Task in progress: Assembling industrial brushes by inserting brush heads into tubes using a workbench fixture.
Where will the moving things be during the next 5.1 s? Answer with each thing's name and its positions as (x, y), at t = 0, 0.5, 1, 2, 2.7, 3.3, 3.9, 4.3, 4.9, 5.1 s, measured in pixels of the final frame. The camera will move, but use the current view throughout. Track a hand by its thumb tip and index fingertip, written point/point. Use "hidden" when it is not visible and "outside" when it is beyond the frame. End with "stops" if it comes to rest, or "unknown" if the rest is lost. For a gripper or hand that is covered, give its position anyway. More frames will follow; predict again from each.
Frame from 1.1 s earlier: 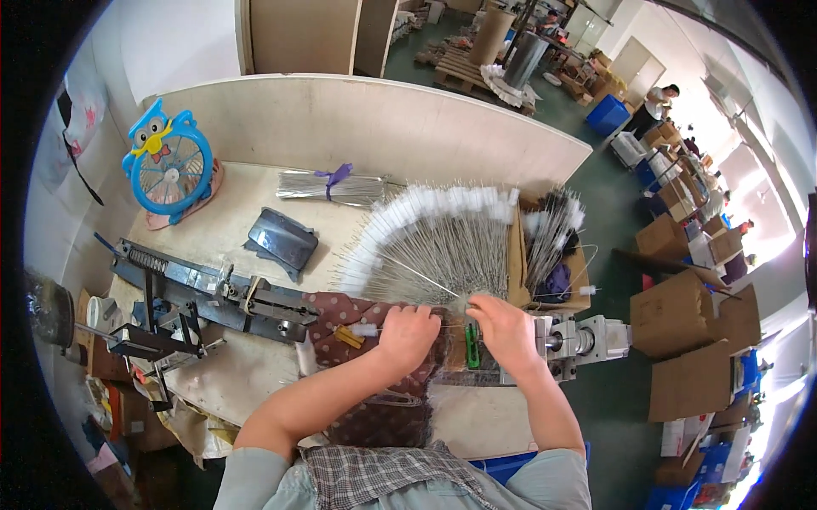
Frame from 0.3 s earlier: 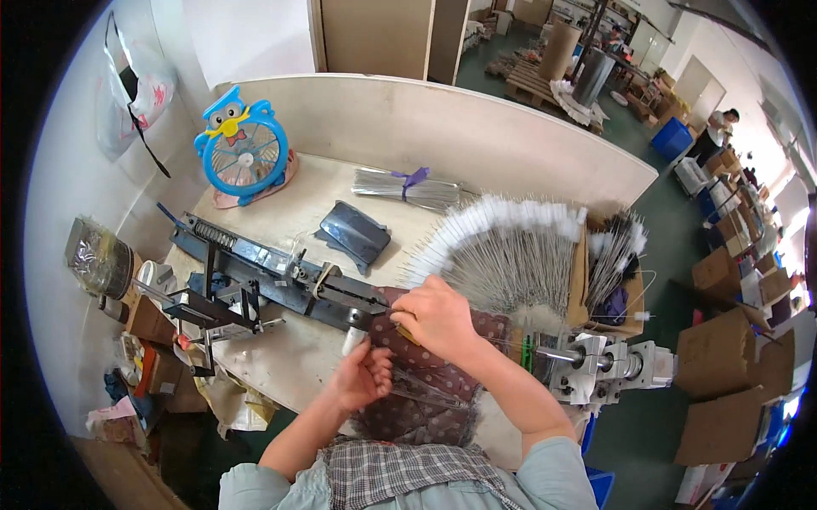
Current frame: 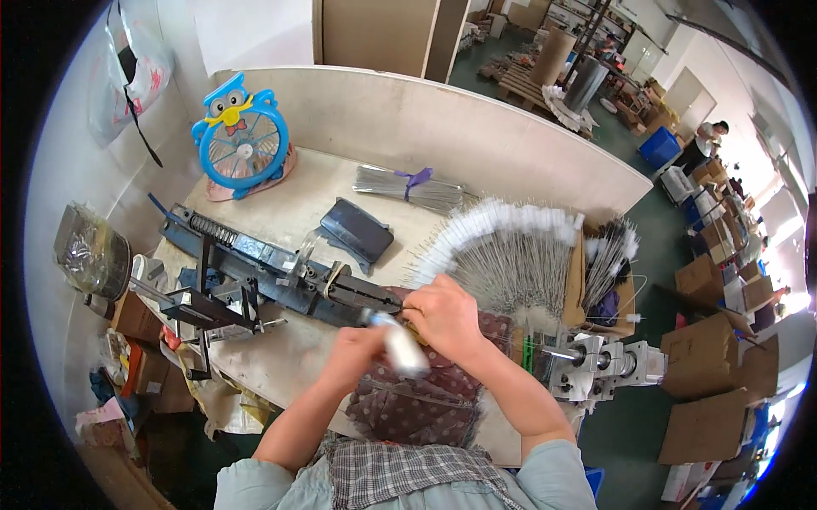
yellow bristle clip: (415, 333) (415, 333) (417, 343) (463, 324) (430, 310) (418, 315) stops
thin metal brush wire: (413, 312) (421, 316) (453, 323) stops
small tuft of white bristles: hidden hidden hidden (440, 321) (414, 313) stops
left hand: (383, 330)/(390, 349) (405, 337)/(406, 345) (321, 330)/(324, 328) (439, 329)/(445, 330) (411, 319)/(419, 322) (393, 311)/(413, 314) (419, 319)/(419, 313) stops
right hand: (406, 312)/(411, 310) (438, 333)/(439, 323) (417, 349)/(422, 339) (476, 328)/(476, 316) (434, 313)/(438, 305) (417, 323)/(425, 297) (441, 329)/(439, 314) (435, 328)/(433, 311) stops

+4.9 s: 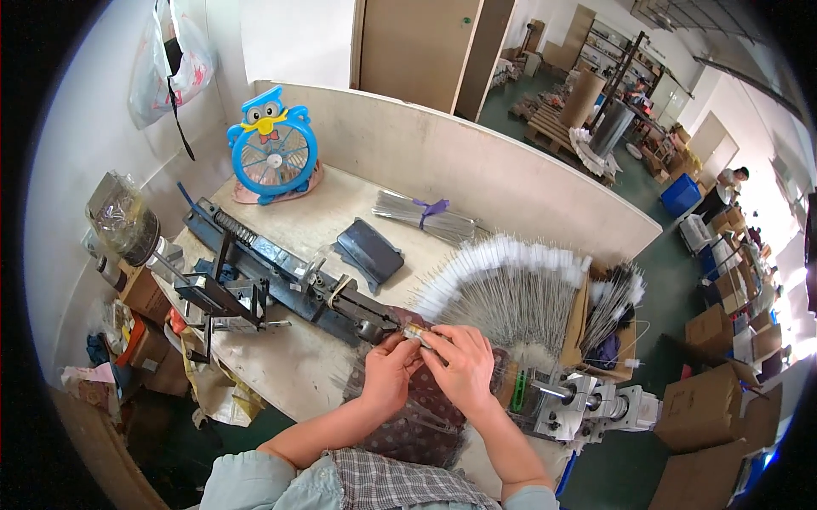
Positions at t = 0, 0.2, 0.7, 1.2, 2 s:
left hand: (414, 340)/(415, 337) (409, 338)/(414, 337) (406, 337)/(410, 337) (395, 332)/(415, 334) (307, 353)/(311, 343)
right hand: (429, 351)/(429, 334) (427, 350)/(428, 331) (425, 349)/(424, 332) (438, 353)/(445, 337) (450, 419)/(451, 409)

